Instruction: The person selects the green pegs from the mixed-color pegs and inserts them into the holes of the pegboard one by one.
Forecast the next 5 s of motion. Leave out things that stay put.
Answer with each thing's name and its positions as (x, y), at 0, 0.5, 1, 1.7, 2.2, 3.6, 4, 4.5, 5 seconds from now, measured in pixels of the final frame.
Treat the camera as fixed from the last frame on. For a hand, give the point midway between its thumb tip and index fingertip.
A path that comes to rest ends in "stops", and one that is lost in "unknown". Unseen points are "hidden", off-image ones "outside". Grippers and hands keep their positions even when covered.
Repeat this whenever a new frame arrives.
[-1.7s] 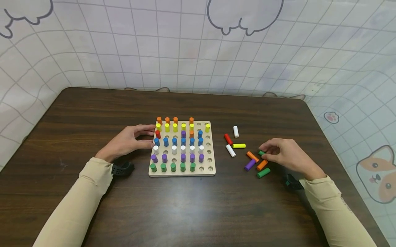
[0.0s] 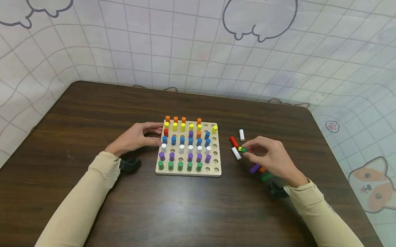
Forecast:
green cylindrical peg: (244, 151) (233, 154) (225, 158) (213, 164) (209, 166) stops
right hand: (242, 151) (232, 154) (224, 156) (213, 162) (211, 165) (239, 161) (249, 163) (261, 167) (264, 173)

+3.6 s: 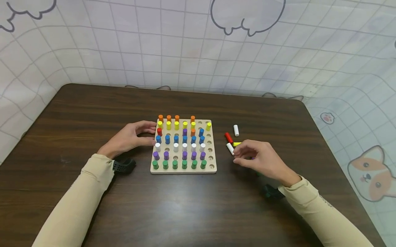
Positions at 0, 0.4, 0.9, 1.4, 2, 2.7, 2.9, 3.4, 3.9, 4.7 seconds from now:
green cylindrical peg: (261, 171) (261, 171) (261, 171) (263, 172) (263, 176) (247, 165) (239, 160) (221, 156) (210, 162) (211, 164)
right hand: (233, 157) (244, 159) (255, 162) (259, 168) (257, 175) (244, 166) (237, 162) (221, 158) (212, 161) (212, 163)

